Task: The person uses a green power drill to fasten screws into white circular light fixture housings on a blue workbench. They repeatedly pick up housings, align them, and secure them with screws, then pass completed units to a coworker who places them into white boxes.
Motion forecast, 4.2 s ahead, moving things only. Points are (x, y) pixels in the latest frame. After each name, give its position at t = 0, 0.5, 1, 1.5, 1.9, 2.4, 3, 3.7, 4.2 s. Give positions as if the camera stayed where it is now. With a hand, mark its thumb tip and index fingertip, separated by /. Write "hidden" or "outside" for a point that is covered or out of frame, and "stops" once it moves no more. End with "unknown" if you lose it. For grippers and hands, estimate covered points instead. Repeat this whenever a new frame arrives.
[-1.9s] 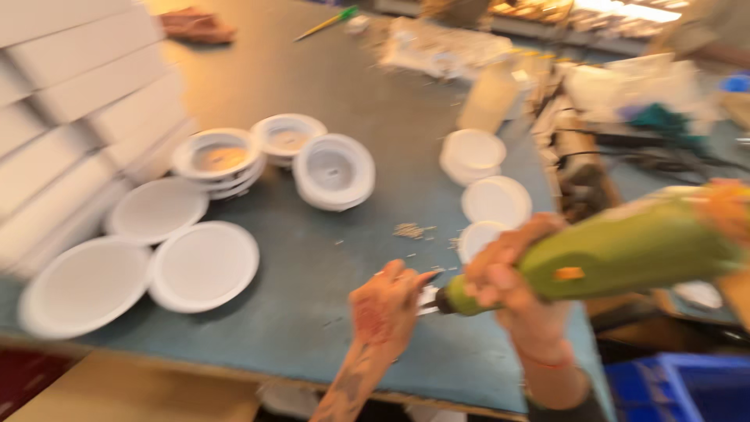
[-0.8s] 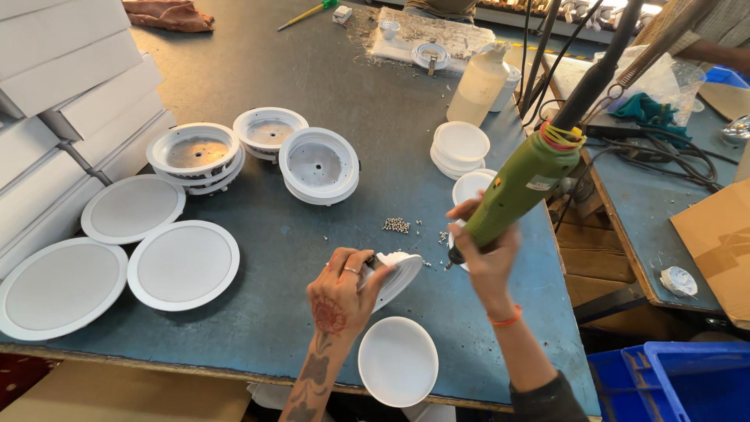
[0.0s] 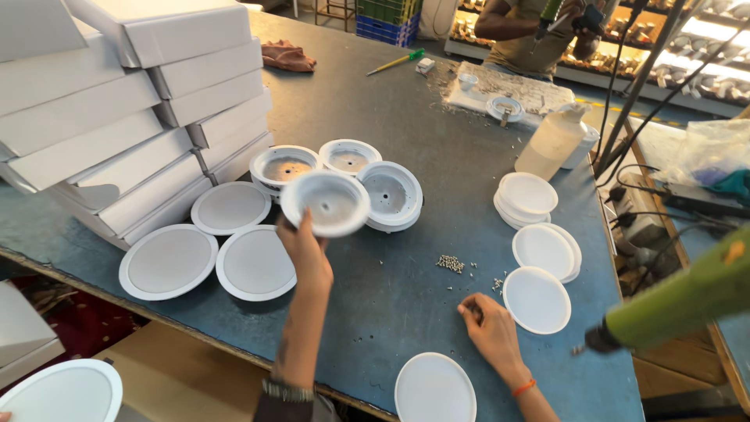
white open light housing: (326, 204) (287, 155) (277, 156) stops
white round light fixture: (61, 396) (61, 396) (61, 396) outside (138, 387) (369, 359) (382, 362) (365, 364) (339, 310)
left hand: (306, 207)/(287, 201) (292, 150)/(241, 136) (180, 287)/(133, 280) outside (180, 397)/(173, 380) (327, 369)/(356, 359) (322, 372)/(355, 358) (302, 377)/(334, 358) (307, 323)/(330, 312)
right hand: (461, 307)/(465, 306) (454, 309)/(458, 308) (441, 284)/(442, 279) unknown

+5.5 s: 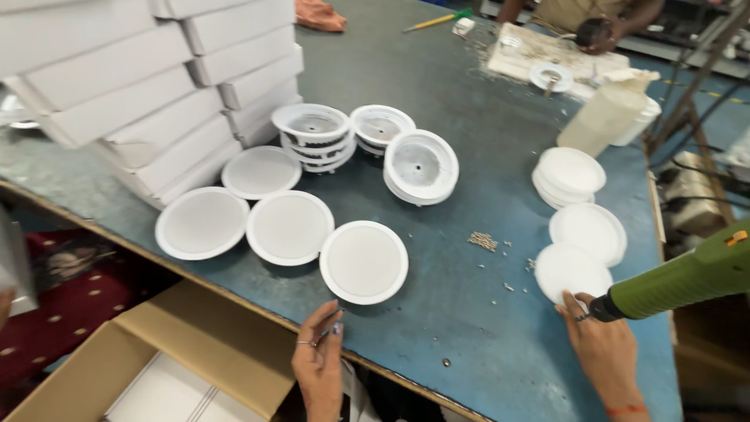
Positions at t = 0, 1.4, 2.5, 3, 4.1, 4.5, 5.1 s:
white round light fixture: (363, 261) (452, 308) (432, 302) (432, 314) (440, 383) (428, 395) (406, 407)
translucent white diffuser disc: (573, 274) (585, 290) (552, 212) (473, 219) stops
translucent white diffuser disc: (557, 275) (557, 275) (526, 217) stops
translucent white diffuser disc: (588, 232) (588, 232) (610, 230) (600, 237) stops
left hand: (335, 327)/(331, 308) (415, 330)/(401, 293) (398, 324)/(384, 292) (393, 329)/(383, 298) (402, 370)/(405, 332) (383, 355)/(397, 336) (364, 368)/(383, 351)
right hand: (562, 310)/(567, 293) (577, 329)/(570, 316) (561, 242)/(558, 212) (545, 275)/(562, 245) (419, 387)/(415, 327) (458, 368)/(459, 326) (450, 394)/(447, 352)

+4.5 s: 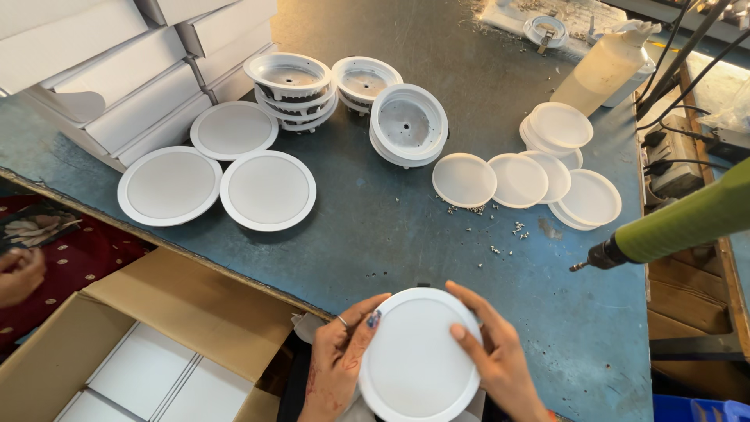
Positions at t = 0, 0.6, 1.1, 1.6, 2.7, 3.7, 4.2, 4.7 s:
green power drill: (686, 220) (686, 220) (686, 220) (686, 220) (686, 220) (686, 220) outside outside
white round light fixture: (421, 355) (399, 368) (129, 290) outside hidden hidden hidden hidden
white round light fixture: (268, 190) (268, 190) (268, 190) (268, 190) (305, 205) (515, 338) (519, 332) (505, 342)
left hand: (376, 318)/(389, 299) (356, 331)/(375, 314) (94, 326)/(80, 318) outside (292, 223)/(272, 207) (514, 353)/(519, 325) (517, 341)/(514, 315) (509, 316)/(508, 319)
right hand: (450, 328)/(450, 288) (441, 353)/(439, 313) (519, 319)/(517, 316) (544, 325)/(541, 316) (462, 344)/(459, 338) (634, 364)/outside outside (740, 390)/(699, 356)

